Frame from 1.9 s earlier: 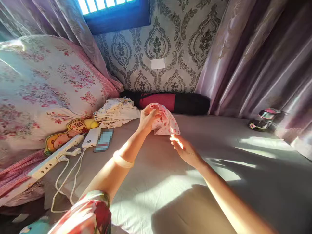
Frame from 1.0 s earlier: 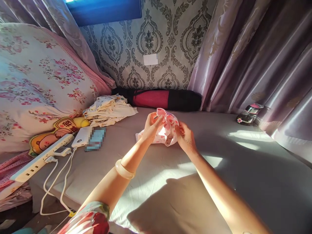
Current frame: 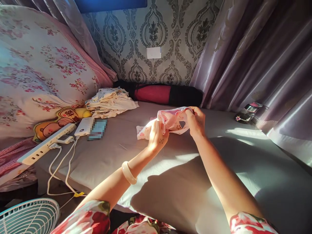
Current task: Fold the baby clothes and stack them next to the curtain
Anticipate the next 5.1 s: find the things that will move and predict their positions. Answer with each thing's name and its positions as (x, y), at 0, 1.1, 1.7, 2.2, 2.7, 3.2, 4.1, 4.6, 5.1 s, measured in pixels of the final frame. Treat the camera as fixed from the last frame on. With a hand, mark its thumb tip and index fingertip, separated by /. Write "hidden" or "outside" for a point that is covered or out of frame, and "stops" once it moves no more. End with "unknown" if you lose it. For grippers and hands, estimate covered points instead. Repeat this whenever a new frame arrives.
pink patterned baby shirt: (168, 122) (205, 150) (200, 113) (181, 112) (177, 105) (185, 117) (167, 152) (168, 154) (167, 149)
left hand: (166, 131)/(164, 129) (162, 82)/(158, 80) (185, 57)/(172, 68) (163, 67)/(162, 75) (154, 68)/(155, 72) (124, 53)/(136, 49) (158, 118)/(159, 120) (162, 123)/(162, 125) (164, 118)/(163, 120)
right hand: (187, 110)/(185, 110) (281, 106)/(260, 109) (259, 72)/(250, 76) (224, 78)/(219, 83) (223, 71)/(218, 73) (311, 70)/(279, 68) (192, 123)/(189, 125) (184, 126)/(182, 128) (179, 121)/(180, 122)

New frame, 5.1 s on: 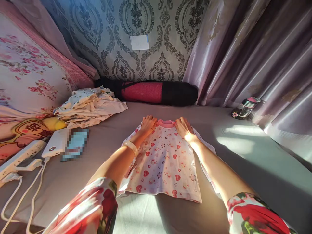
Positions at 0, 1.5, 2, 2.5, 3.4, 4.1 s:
pink patterned baby shirt: (164, 157) (164, 145) (162, 142) (162, 143) (162, 142) (164, 143)
left hand: (157, 122)/(156, 123) (180, 128)/(185, 129) (183, 128)/(186, 124) (189, 132)/(186, 123) (188, 133)/(185, 123) (193, 141)/(190, 133)
right hand: (175, 124)/(175, 124) (212, 170)/(204, 171) (236, 131)/(233, 126) (235, 128)/(233, 127) (188, 128)/(184, 124) (202, 131)/(198, 127)

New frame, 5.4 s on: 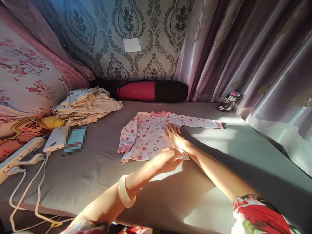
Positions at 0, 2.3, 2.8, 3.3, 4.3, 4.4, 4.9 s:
right hand: (165, 133)/(166, 126) (135, 118)/(137, 114) (138, 115)/(139, 112) (183, 139)/(183, 138) (185, 154)/(180, 152) (184, 154)/(181, 154) (172, 134)/(170, 136)

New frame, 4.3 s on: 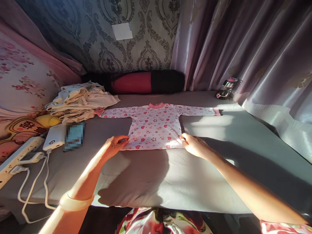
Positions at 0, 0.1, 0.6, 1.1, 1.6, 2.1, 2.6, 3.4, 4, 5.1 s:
left hand: (128, 140)/(128, 140) (129, 140)/(128, 140) (145, 126)/(145, 128) (153, 126)/(152, 120) (152, 112)/(150, 109) (150, 111)/(147, 108) (150, 111)/(148, 108) (155, 110)/(157, 108) (177, 110)/(175, 107) (183, 113)/(177, 107)
right hand: (184, 141)/(180, 140) (184, 141)/(181, 141) (171, 123)/(169, 125) (161, 128)/(161, 120) (164, 113)/(166, 109) (165, 110)/(169, 106) (193, 106)/(193, 104) (214, 113)/(219, 113) (213, 114)/(218, 112) (209, 89)/(214, 88)

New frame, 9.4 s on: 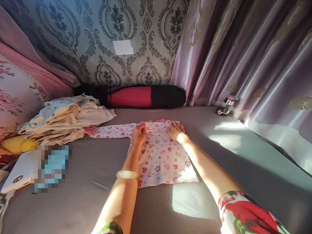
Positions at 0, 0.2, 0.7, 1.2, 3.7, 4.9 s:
left hand: (142, 130)/(147, 128) (142, 131)/(148, 130) (142, 131)/(147, 129) (142, 132)/(147, 130) (112, 132)/(107, 131) (107, 129)/(99, 127)
right hand: (168, 127)/(171, 124) (170, 127)/(173, 122) (170, 127)/(173, 122) (170, 127)/(174, 122) (143, 128)/(148, 122) (143, 128)/(148, 122)

